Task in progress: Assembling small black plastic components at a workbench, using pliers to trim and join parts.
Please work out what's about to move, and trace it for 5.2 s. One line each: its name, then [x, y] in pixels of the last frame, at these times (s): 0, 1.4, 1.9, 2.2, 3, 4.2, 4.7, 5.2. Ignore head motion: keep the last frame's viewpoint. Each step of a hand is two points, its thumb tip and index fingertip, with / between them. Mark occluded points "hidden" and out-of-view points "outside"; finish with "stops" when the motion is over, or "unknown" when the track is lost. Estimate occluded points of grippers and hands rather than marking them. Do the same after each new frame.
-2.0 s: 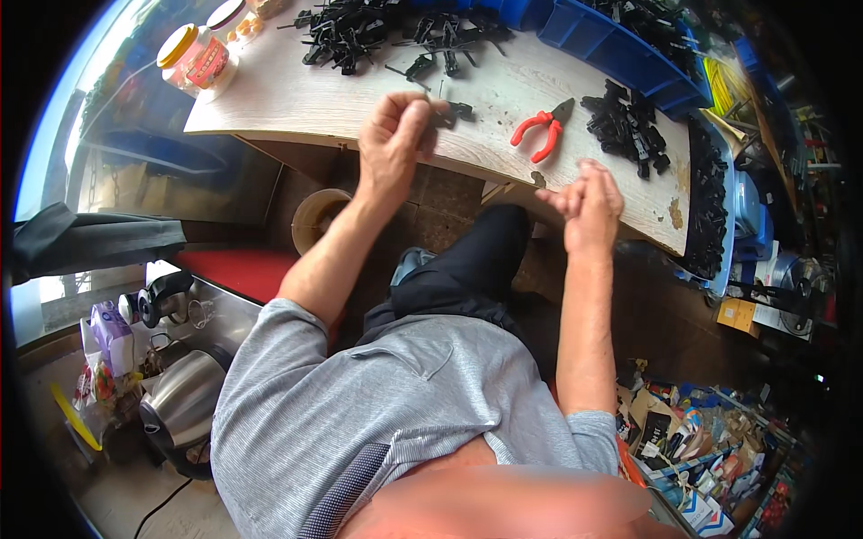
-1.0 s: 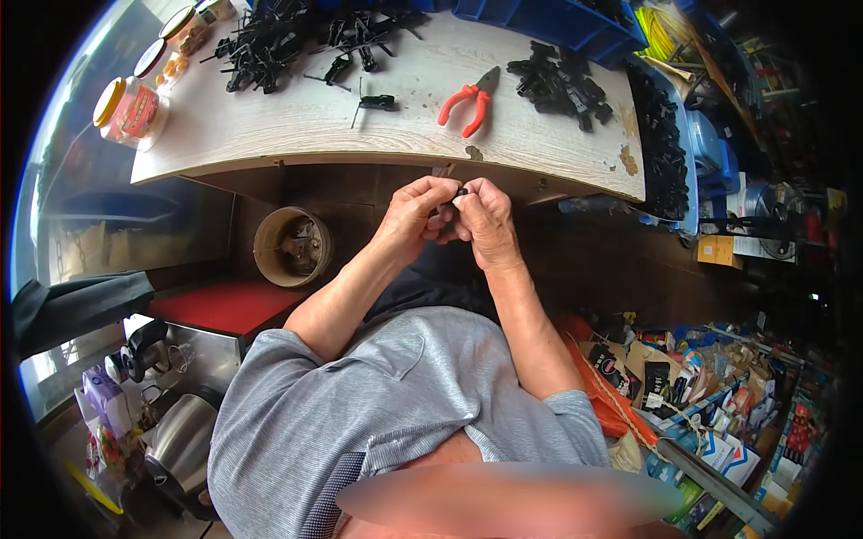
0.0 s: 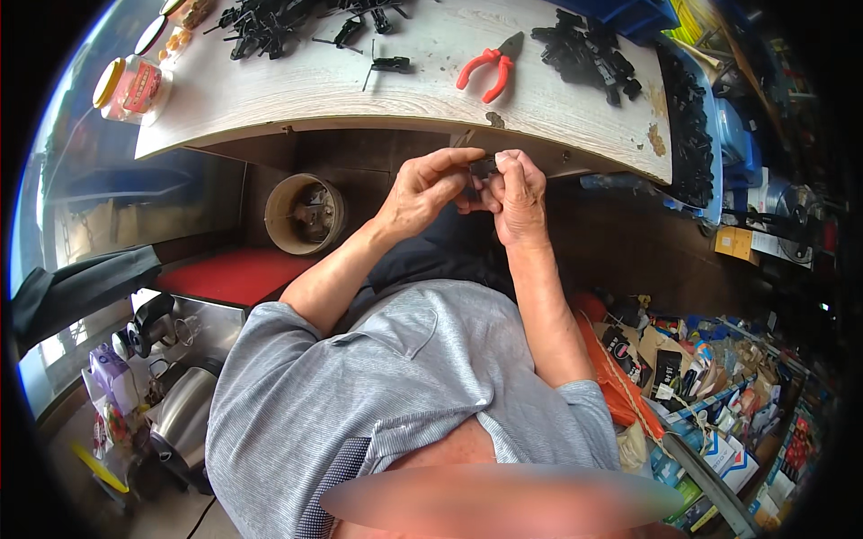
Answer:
black plastic component: [481, 167] [470, 173] [477, 169] [550, 121] hidden hidden hidden hidden
black plastic component: [391, 65] [391, 65] [391, 65] [393, 63] [398, 58] [433, 179] [444, 189] [437, 182]
left hand: [465, 176]/[480, 154] [477, 184]/[469, 169] [482, 180]/[474, 166] [412, 96]/[423, 57] [367, 64]/[365, 56] [319, 166]/[383, 173] [368, 206]/[405, 202] [410, 178]/[412, 189]
right hand: [501, 155]/[496, 164] [492, 157]/[485, 172] [495, 156]/[483, 166] [574, 114]/[569, 141] [547, 66]/[543, 73] [404, 191]/[404, 190] [390, 208]/[392, 215] [419, 184]/[418, 187]

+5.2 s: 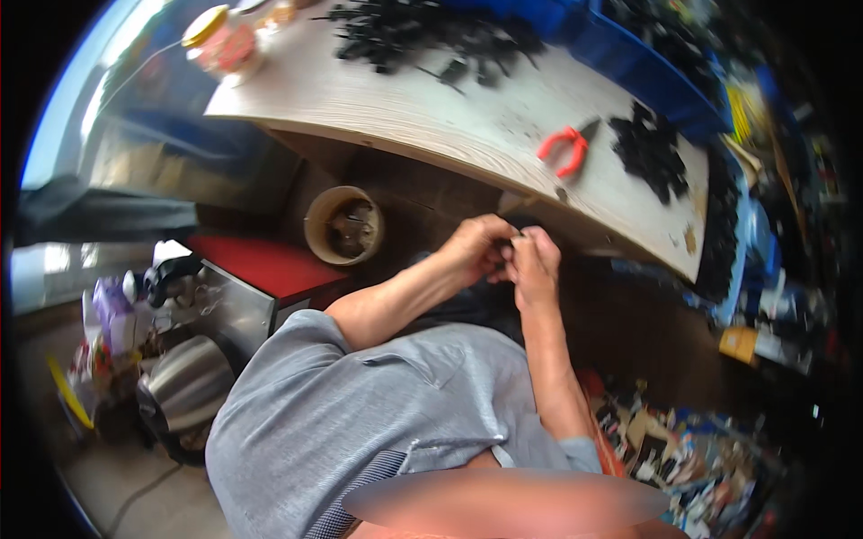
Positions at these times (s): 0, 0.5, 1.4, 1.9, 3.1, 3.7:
black plastic component: [512, 239] [556, 249] [566, 246] hidden [557, 240] [568, 237]
left hand: [512, 231]/[511, 240] [562, 236]/[564, 242] [561, 254]/[575, 238] [549, 263]/[565, 245] [562, 248]/[562, 236] [548, 220]/[551, 199]
right hand: [519, 237]/[516, 239] [576, 239]/[572, 248] [582, 235]/[571, 242] [575, 239]/[568, 255] [578, 232]/[562, 239] [587, 232]/[580, 247]

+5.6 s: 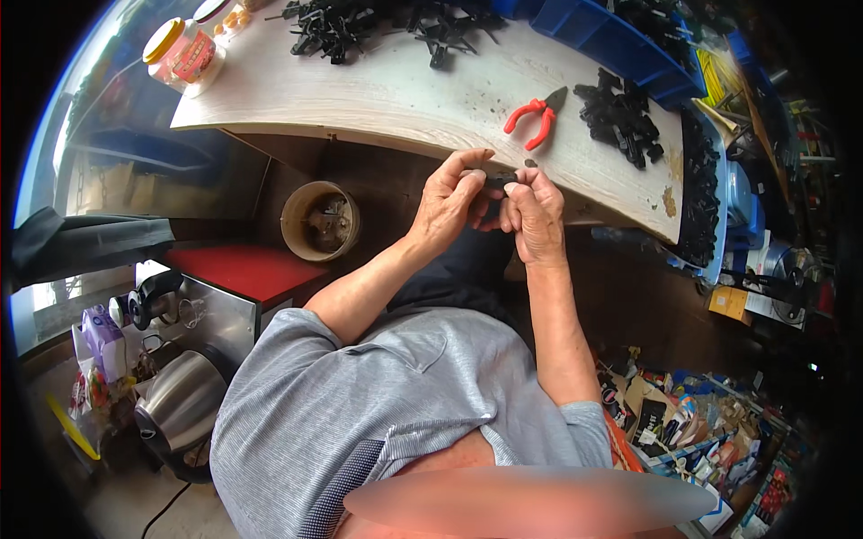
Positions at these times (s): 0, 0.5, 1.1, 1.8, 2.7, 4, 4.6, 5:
black plastic component: [499, 179] [505, 197] [497, 211] [514, 204] [512, 192] hidden hidden hidden
black plastic component: [438, 54] [438, 54] [438, 54] [438, 54] [438, 54] [506, 103] [514, 159] [511, 178]
left hand: [482, 171]/[489, 156] [500, 188]/[503, 190] [498, 200]/[499, 206] [509, 220]/[516, 194] [501, 195]/[503, 174] [509, 113]/[512, 93] [520, 173]/[534, 146] [510, 160]/[517, 151]
right hand: [512, 180]/[512, 179] [510, 197]/[511, 200] [510, 202]/[509, 209] [530, 189]/[522, 201] [530, 179]/[525, 199] [556, 134]/[535, 147] [542, 164]/[524, 161] [530, 177]/[524, 179]

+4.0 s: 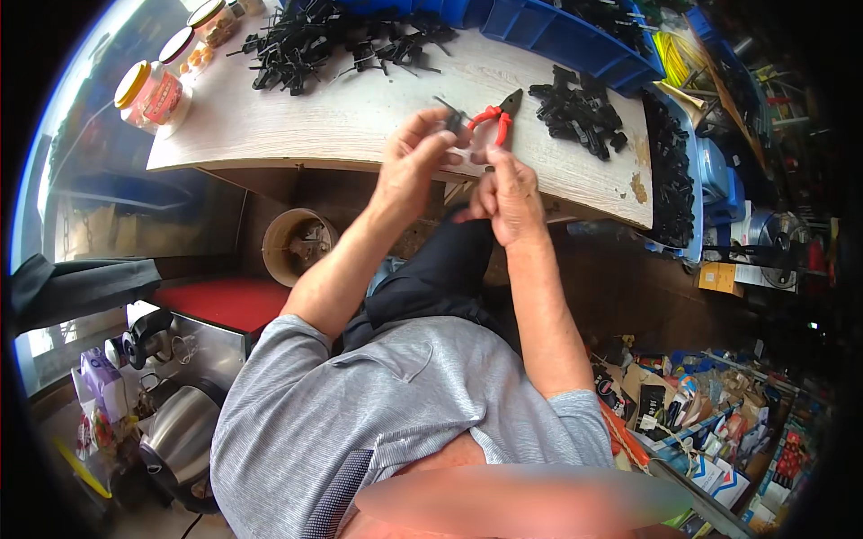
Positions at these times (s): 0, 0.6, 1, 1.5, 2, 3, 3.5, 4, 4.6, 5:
black plastic component: [454, 121] [467, 175] [467, 193] [475, 201] [457, 219] [473, 225] [463, 216] [467, 206] hidden hidden
left hand: [447, 135]/[450, 114] [464, 190]/[477, 162] [456, 178]/[464, 168] [464, 196]/[475, 195] [457, 207]/[454, 213] [467, 245]/[473, 215] [462, 224]/[460, 210] [446, 211]/[446, 189] [344, 86]/[345, 74] [337, 98]/[346, 86]
right hand: [496, 147]/[477, 163] [484, 179]/[469, 178] [476, 192]/[473, 195] [476, 203]/[473, 204] [462, 217]/[465, 221] [483, 206]/[478, 222] [473, 201]/[472, 219] [477, 196]/[474, 215] [591, 122]/[591, 141] [578, 136]/[579, 148]

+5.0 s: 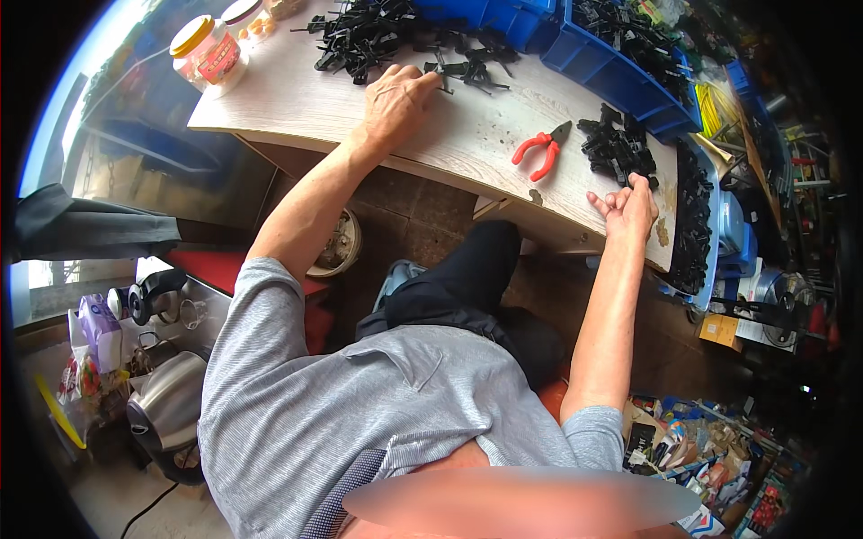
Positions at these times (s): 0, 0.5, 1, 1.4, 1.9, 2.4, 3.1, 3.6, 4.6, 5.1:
black plastic component: [434, 73] [434, 73] [434, 73] [434, 73] [434, 73] [434, 73] [436, 78] [515, 197] [522, 237] [511, 239]
thin pale scrap strips: hidden [432, 70] [340, 182] [320, 239] [316, 247] hidden hidden hidden hidden hidden
left hand: [424, 93]/[435, 84] [428, 93]/[433, 86] [334, 174]/[338, 165] [304, 232]/[305, 228] [297, 243]/[299, 241] [326, 197]/[325, 189] [430, 101]/[428, 94] [499, 188]/[497, 192] [542, 227]/[541, 232] [528, 229]/[529, 234]
right hand: [632, 174]/[631, 185] [627, 185]/[624, 195] [612, 194]/[609, 210] [594, 200]/[590, 219] [588, 198]/[584, 215] [591, 186]/[588, 207] [610, 185]/[608, 190] [561, 194]/[553, 190] [553, 233]/[551, 237] [542, 230]/[537, 236]

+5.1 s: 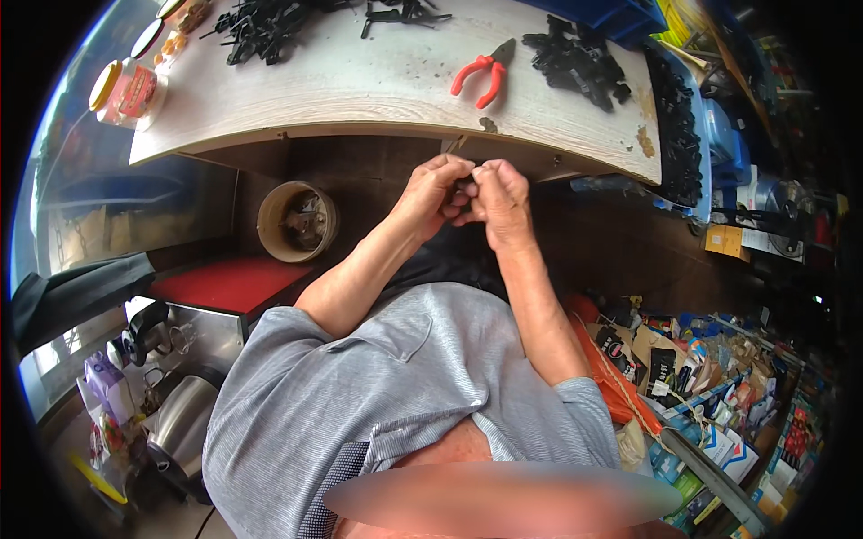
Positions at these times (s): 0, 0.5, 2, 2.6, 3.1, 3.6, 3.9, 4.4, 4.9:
black plastic component: [467, 182] [474, 176] [468, 179] [477, 161] hidden hidden hidden hidden hidden
black plastic component: [384, 16] [384, 16] [384, 16] [384, 16] [379, 17] [382, 20] [363, 31] [481, 129] [464, 171]
left hand: [463, 168]/[467, 174] [465, 200]/[473, 165] [459, 193]/[466, 170] [438, 152]/[439, 122] [360, 12]/[356, 6] [361, 19]/[352, 11] [353, 22]/[343, 10] [463, 132]/[464, 105] [427, 150]/[432, 134]
right hand: [479, 166]/[476, 174] [490, 156]/[483, 170] [469, 159]/[465, 175] [481, 142]/[471, 159] [611, 41]/[610, 59] [578, 61]/[580, 74] [549, 67]/[547, 76] [475, 109]/[478, 115] [458, 157]/[463, 158]

